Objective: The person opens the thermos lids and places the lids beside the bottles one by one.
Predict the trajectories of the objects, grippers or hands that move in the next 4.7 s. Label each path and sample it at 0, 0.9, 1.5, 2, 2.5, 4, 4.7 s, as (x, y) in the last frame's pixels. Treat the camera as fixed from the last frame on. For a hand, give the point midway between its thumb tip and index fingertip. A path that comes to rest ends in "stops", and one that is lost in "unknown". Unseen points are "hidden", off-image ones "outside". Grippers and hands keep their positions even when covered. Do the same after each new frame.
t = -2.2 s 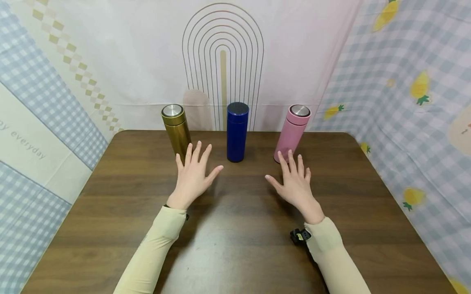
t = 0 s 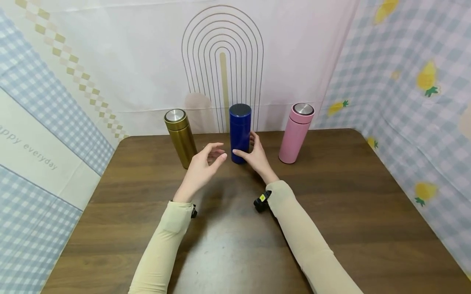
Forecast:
blue thermos bottle: (240, 141) (242, 145) (252, 152) (255, 149) (266, 152) (269, 183) (266, 182)
blue thermos lid: (240, 114) (242, 116) (252, 125) (252, 119) (252, 122) (235, 168) (235, 166)
left hand: (227, 150) (228, 151) (230, 151) (229, 152) (228, 151) (241, 168) (241, 168)
right hand: (244, 139) (242, 142) (251, 149) (255, 146) (266, 153) (266, 182) (265, 181)

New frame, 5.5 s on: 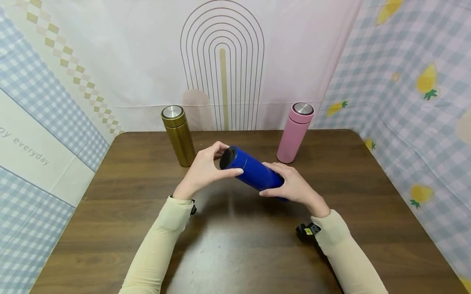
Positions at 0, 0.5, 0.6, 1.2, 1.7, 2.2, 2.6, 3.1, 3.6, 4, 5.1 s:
blue thermos lid: (233, 159) (234, 167) (231, 170) (234, 164) (233, 158) (233, 158) (234, 164) stops
left hand: (238, 162) (239, 170) (239, 172) (243, 168) (240, 159) (241, 156) (238, 163) (241, 162) (237, 158) (240, 162) (239, 158)

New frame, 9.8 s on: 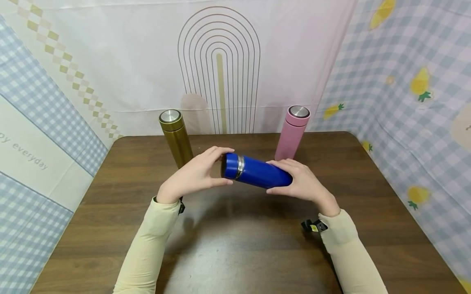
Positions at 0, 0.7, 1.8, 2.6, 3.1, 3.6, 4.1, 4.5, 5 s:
blue thermos bottle: (266, 175) (265, 174) (265, 167) stops
blue thermos lid: (230, 166) (228, 164) (221, 157) (187, 140) (141, 130) (147, 152) (154, 165) (156, 169) (150, 174)
left hand: (235, 168) (234, 166) (226, 157) (191, 142) (146, 131) (150, 150) (158, 163) (160, 167) (153, 173)
right hand: (268, 178) (268, 177) (271, 174) (274, 172) stops

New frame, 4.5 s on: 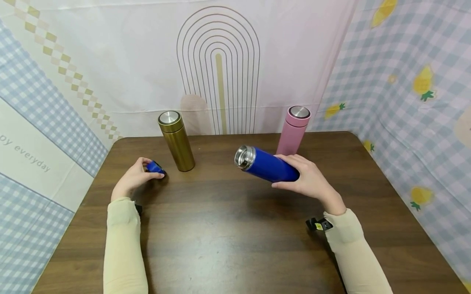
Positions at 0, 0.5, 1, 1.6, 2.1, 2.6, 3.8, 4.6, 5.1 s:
blue thermos bottle: (268, 166) (268, 167) (267, 168) (270, 164) (301, 149) (334, 138) (349, 151) (361, 155) (361, 156)
blue thermos lid: (155, 170) (150, 176) (150, 182) stops
left hand: (159, 168) (153, 174) (152, 181) stops

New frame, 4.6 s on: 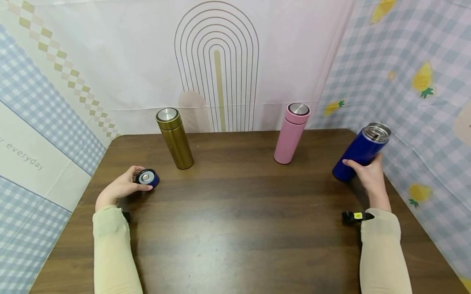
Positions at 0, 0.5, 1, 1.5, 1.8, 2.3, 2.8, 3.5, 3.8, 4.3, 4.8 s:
pink thermos bottle: (291, 133) (291, 133) (291, 133) (291, 133) (291, 133) (291, 133) (292, 134) (292, 135) (295, 133) (301, 127) (294, 139)
left hand: (150, 177) (150, 178) (145, 163) (167, 160) (193, 160) (221, 168) (227, 172) (229, 175) stops
right hand: (359, 152) (360, 153) (388, 141) (370, 142) (338, 135) (301, 137) (293, 136) (290, 136) (292, 134) (297, 130) (292, 143)

